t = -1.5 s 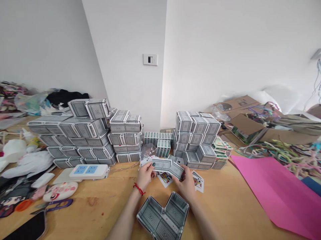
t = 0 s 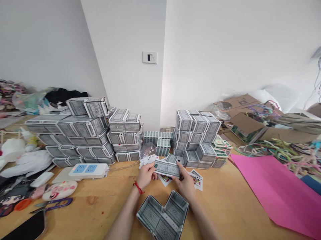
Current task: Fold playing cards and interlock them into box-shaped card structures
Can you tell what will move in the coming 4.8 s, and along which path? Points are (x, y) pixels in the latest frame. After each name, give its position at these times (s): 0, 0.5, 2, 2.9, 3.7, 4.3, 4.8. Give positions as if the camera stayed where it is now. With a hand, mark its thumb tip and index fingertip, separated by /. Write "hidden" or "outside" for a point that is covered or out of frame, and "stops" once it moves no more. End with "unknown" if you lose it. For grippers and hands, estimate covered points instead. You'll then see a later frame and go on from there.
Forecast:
left hand: (158, 166)/(160, 167) (160, 167)/(161, 169) (161, 168)/(163, 167) (161, 169)/(162, 171) (161, 168)/(163, 168) (162, 170)/(162, 173) (155, 166)/(154, 162)
right hand: (175, 177)/(177, 164) (174, 177)/(177, 164) (176, 173)/(178, 166) (177, 174)/(179, 167) (177, 173)/(179, 167) (176, 173)/(176, 166) (181, 171)/(182, 165)

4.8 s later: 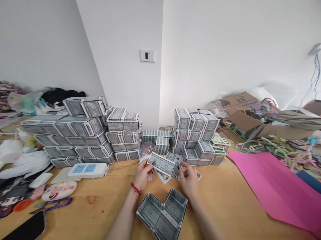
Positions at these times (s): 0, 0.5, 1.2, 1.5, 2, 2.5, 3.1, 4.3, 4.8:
folded grey-backed playing card: (161, 164) (147, 170) (154, 162) (153, 161) (151, 159) (151, 160) (151, 160) (153, 165) (153, 165)
grey-backed playing card: hidden hidden (173, 160) (172, 158) (174, 162) (173, 163) (173, 163) (170, 166) (168, 171)
grey-backed playing card: hidden hidden hidden (166, 173) (160, 193) stops
left hand: (154, 165)/(153, 161) (148, 160)/(149, 162) (152, 166)/(150, 159) (152, 165)/(149, 159) (152, 165)/(148, 162) (152, 166)/(149, 161) (152, 166)/(149, 162) (150, 164)/(149, 163) (149, 163)/(148, 163)
right hand: (180, 169)/(181, 163) (169, 177)/(170, 167) (163, 171)/(162, 172) (174, 163)/(172, 163) (177, 168)/(177, 167) (177, 168)/(175, 168) (177, 169)/(175, 168) (175, 169)/(173, 172) (171, 172)/(170, 177)

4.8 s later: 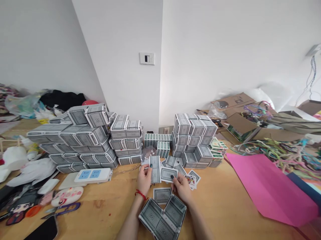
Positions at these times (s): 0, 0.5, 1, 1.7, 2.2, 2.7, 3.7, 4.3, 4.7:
folded grey-backed playing card: hidden hidden hidden hidden (180, 171) (175, 170) (174, 171) stops
grey-backed playing card: (169, 175) (167, 178) (166, 178) (166, 177) (166, 174) (162, 163) (165, 171) stops
right hand: (172, 176)/(172, 181) (171, 179)/(172, 182) (170, 179)/(171, 184) (175, 174)/(174, 182) (177, 173)/(185, 168) (175, 175)/(179, 165) (175, 178)/(177, 166) (175, 179)/(176, 168) (176, 180)/(175, 169)

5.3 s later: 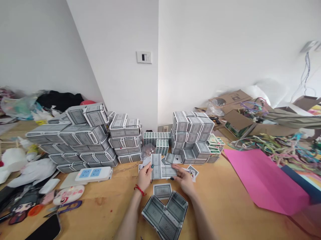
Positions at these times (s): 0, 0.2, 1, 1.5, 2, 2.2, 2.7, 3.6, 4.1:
grey-backed playing card: (165, 171) (165, 172) (164, 173) (164, 169) (167, 169) (167, 169) (167, 169) (164, 156) (163, 156)
grey-backed face card: (192, 175) (192, 175) (192, 175) (184, 173) (186, 174) (186, 174) (187, 174) (181, 174) (172, 176)
left hand: (152, 167)/(153, 162) (153, 168)/(154, 162) (153, 167)/(155, 164) (151, 165)/(152, 168) (156, 168)/(155, 168) (155, 169)/(155, 168) (155, 169)/(154, 168) (157, 171)/(156, 167) (157, 171)/(156, 168)
right hand: (174, 178)/(172, 167) (172, 179)/(171, 169) (170, 180)/(169, 170) (189, 171)/(188, 167) (185, 177)/(189, 171) (184, 177)/(190, 173) (184, 177)/(190, 173) (182, 173)/(181, 171) (176, 175)/(174, 174)

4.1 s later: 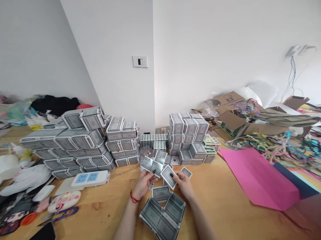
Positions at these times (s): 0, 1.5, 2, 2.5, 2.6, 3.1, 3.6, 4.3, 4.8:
grey-backed playing card: (160, 157) (162, 159) (162, 160) (162, 160) (162, 161) (165, 164) (166, 164) stops
left hand: (155, 173)/(153, 170) (157, 174)/(155, 181) (156, 174)/(154, 184) (156, 174)/(154, 185) (155, 174)/(154, 185) (156, 176)/(153, 185) (158, 176)/(156, 185) (159, 177)/(157, 188) (160, 178)/(158, 187)
right hand: (174, 176)/(171, 175) (171, 177)/(167, 177) (171, 178)/(167, 179) (171, 178)/(167, 181) (171, 179)/(167, 181) (170, 179)/(168, 183) (171, 178)/(166, 180) (170, 178)/(167, 182) (170, 178)/(171, 184)

